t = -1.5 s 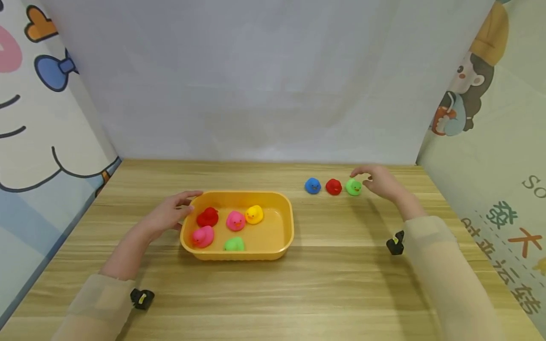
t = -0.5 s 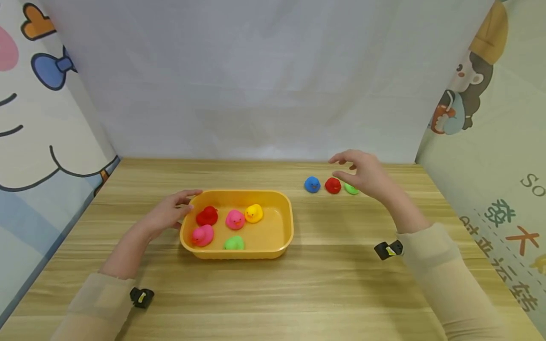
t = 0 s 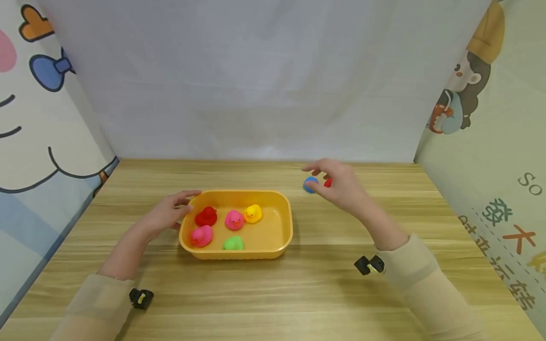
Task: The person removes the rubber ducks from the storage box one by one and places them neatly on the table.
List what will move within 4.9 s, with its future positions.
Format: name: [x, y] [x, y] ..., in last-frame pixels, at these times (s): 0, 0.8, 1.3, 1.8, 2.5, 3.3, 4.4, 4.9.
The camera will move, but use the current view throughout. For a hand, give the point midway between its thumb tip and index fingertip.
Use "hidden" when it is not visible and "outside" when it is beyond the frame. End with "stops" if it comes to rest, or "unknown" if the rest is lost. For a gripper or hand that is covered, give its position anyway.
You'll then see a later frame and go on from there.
green rubber duck: [234, 243] [234, 243] [234, 243] [234, 243] [231, 244] [233, 242] [248, 227] [267, 218]
right hand: [299, 177] [258, 199] [237, 218] [227, 236] [227, 243] [228, 240] [243, 224] [261, 214]

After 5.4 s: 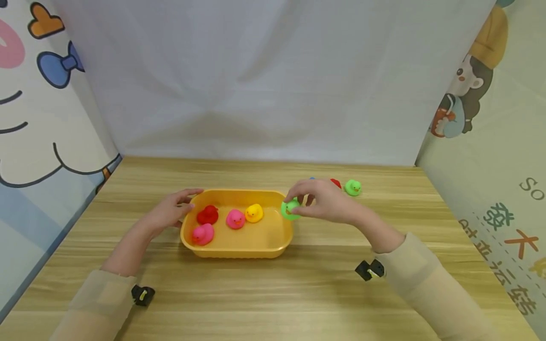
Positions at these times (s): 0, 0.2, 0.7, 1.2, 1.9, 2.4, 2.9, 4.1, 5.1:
green rubber duck: [291, 209] [299, 208] [319, 202] [337, 194] [360, 192] [365, 192] [371, 190] stops
right hand: [285, 208] [293, 206] [311, 201] [330, 192] [352, 189] [360, 189] [364, 188] stops

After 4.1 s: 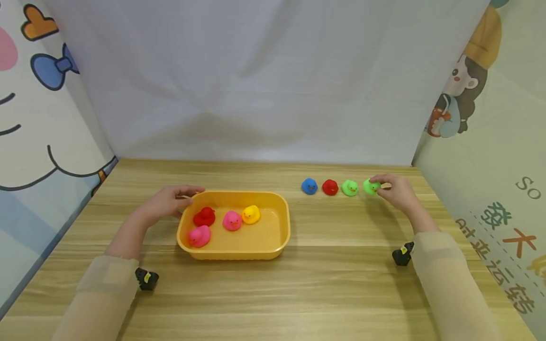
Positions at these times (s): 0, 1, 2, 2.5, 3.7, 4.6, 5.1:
right hand: [365, 184] [362, 187] [363, 181] [361, 174] [340, 167] [300, 180] [273, 191]

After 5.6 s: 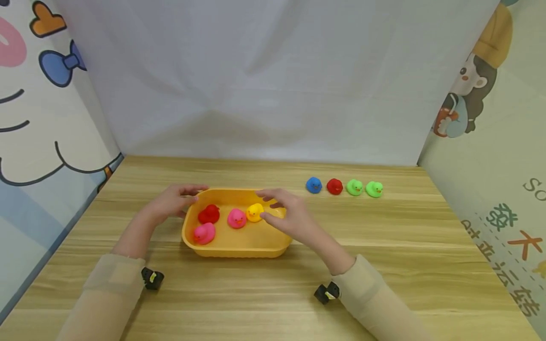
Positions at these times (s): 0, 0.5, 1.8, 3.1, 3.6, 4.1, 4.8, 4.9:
yellow rubber duck: [255, 212] [255, 212] [255, 212] [257, 211] [263, 207] [280, 198] [304, 198] [306, 199]
right hand: [257, 202] [253, 205] [248, 209] [252, 208] [259, 205] [277, 196] [300, 196] [302, 197]

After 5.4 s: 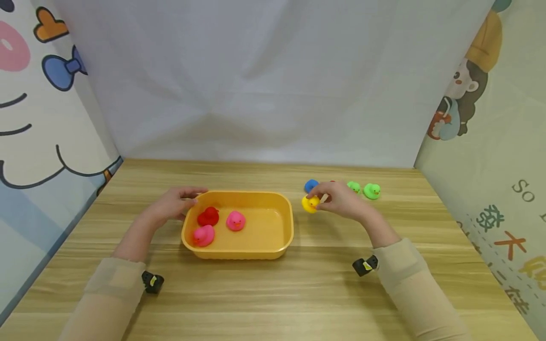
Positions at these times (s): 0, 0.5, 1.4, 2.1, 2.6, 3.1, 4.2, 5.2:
yellow rubber duck: [311, 204] [315, 205] [315, 205] [320, 211] stops
right hand: [305, 202] [310, 204] [311, 203] [312, 200] [307, 193] [295, 197] [251, 216] [238, 228]

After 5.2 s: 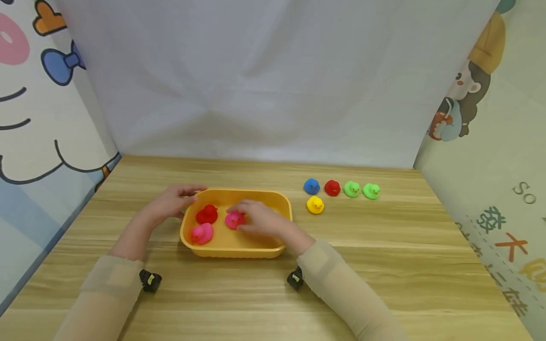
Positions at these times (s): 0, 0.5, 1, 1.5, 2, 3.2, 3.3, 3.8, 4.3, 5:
pink rubber duck: [235, 220] [236, 220] [237, 220] [242, 215] [255, 207] [298, 198] [301, 197] [320, 196] [330, 201] [336, 202]
right hand: [232, 217] [232, 218] [233, 218] [238, 213] [250, 207] [294, 199] [298, 199] [316, 198] [325, 203] [330, 204]

